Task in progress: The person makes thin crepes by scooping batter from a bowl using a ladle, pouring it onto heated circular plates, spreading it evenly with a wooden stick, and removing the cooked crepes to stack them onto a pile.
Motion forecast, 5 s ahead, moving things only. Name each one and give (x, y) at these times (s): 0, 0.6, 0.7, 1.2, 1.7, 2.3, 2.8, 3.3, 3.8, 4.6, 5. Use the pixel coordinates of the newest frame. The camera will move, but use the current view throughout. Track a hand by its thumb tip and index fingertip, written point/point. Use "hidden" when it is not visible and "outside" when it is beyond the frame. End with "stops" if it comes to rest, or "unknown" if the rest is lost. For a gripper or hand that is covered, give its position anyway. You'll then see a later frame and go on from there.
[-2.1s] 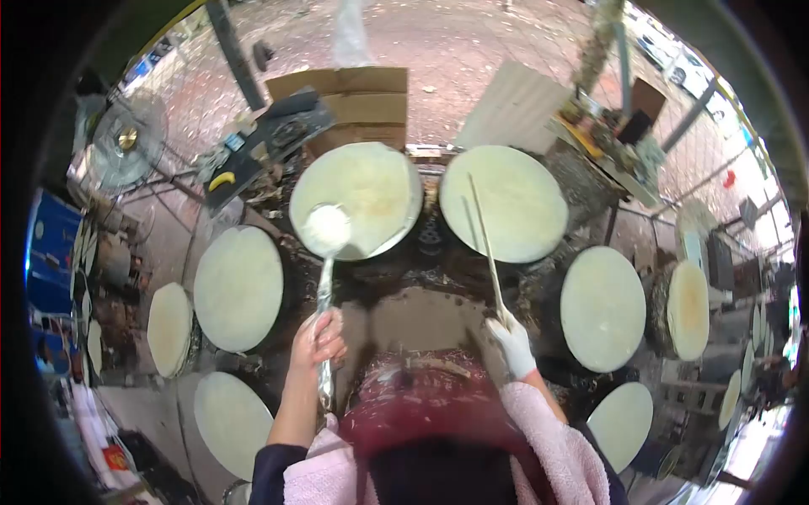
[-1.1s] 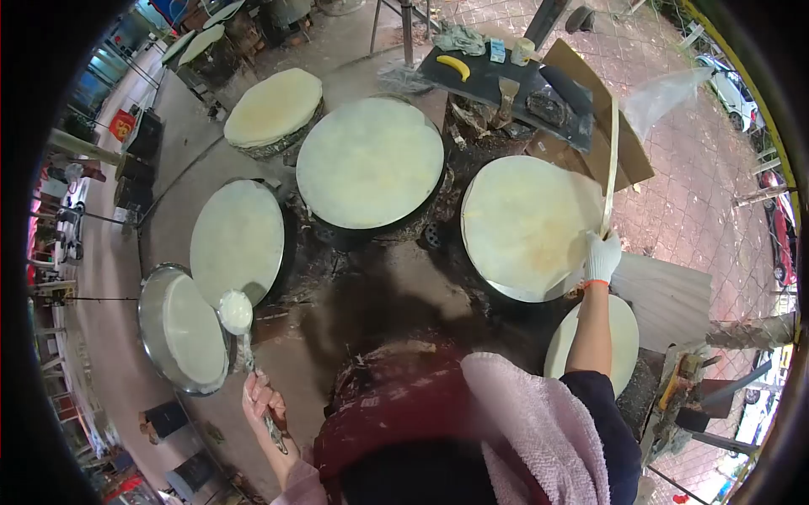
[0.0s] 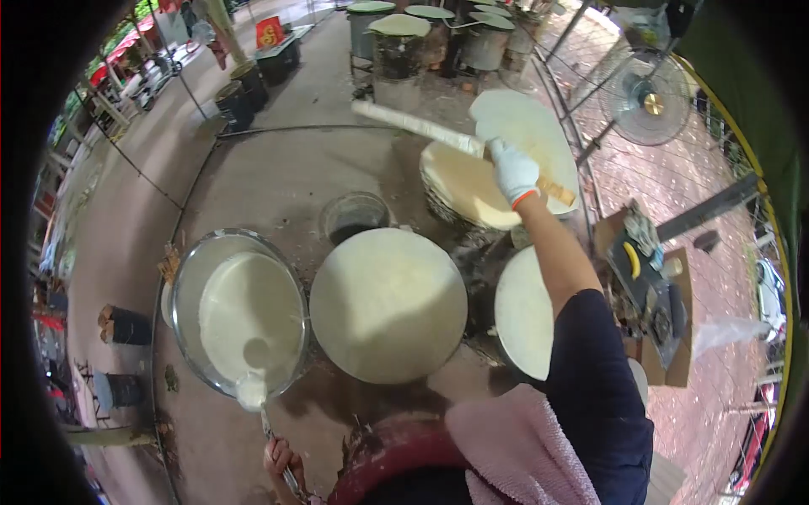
metal ladle: (265, 423) (253, 417) (244, 407) (260, 338) (265, 387) (187, 433) (121, 351) (302, 426) (636, 470) (670, 367) (641, 372)
long flat wooden stick: (461, 143) (447, 200) (443, 205) (376, 373) (315, 425) (273, 466) (334, 433) (469, 469) (572, 504) (610, 446) (619, 438)
thin round cooked crepe: (528, 141) (481, 176) stops
left hand: (267, 442)/(271, 444) (253, 434)/(255, 437) (244, 425)/(249, 427) (252, 355)/(251, 354) (266, 393)/(269, 405) (175, 434)/(186, 439) (115, 346)/(123, 353) (289, 426)/(294, 444) (628, 465)/(624, 481) (648, 392)/(650, 386) (628, 388)/(623, 391)
right hand: (502, 158)/(497, 149) (475, 209)/(471, 196) (472, 220)/(471, 206) (384, 436)/(398, 418) (328, 471)/(340, 460) (297, 502)/(301, 485) (340, 489)/(358, 475) outside/(452, 502) outside (601, 457)/(598, 454) (608, 455)/(605, 452)

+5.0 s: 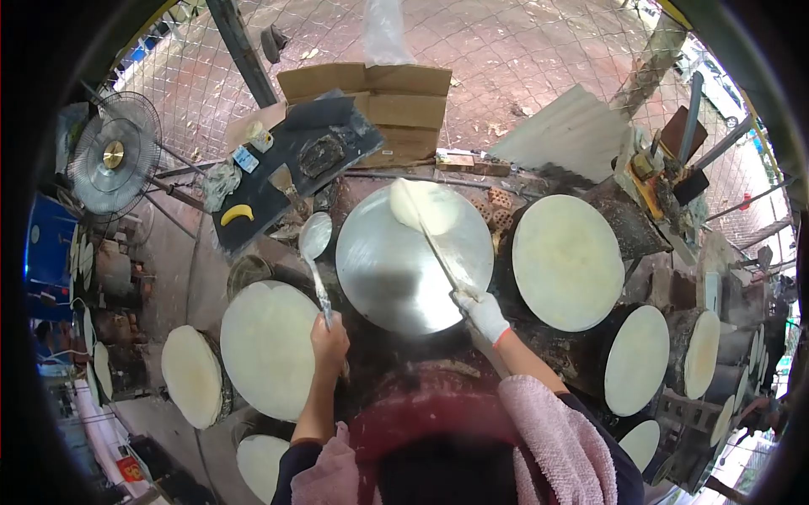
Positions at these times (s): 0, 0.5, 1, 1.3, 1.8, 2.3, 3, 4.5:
metal ladle: (319, 283) (311, 323) (324, 343) (333, 349) (334, 352) (339, 294) (334, 349) (372, 388)
long flat wooden stick: (445, 268) (448, 250) (460, 220) (440, 248) (447, 225) (445, 230) (405, 314) (469, 315)
left hand: (336, 312)/(339, 320) (333, 345)/(341, 350) (346, 357)/(356, 361) (356, 363)/(365, 368) (353, 365)/(359, 373) (352, 328)/(344, 334) (352, 387)/(350, 386) (395, 408)/(401, 413)
right hand: (462, 296)/(462, 289) (481, 277)/(478, 267) (487, 247)/(480, 241) (483, 251)/(473, 246) (480, 236)/(469, 231) (478, 237)/(469, 234) (418, 344)/(416, 344) (490, 327)/(494, 321)

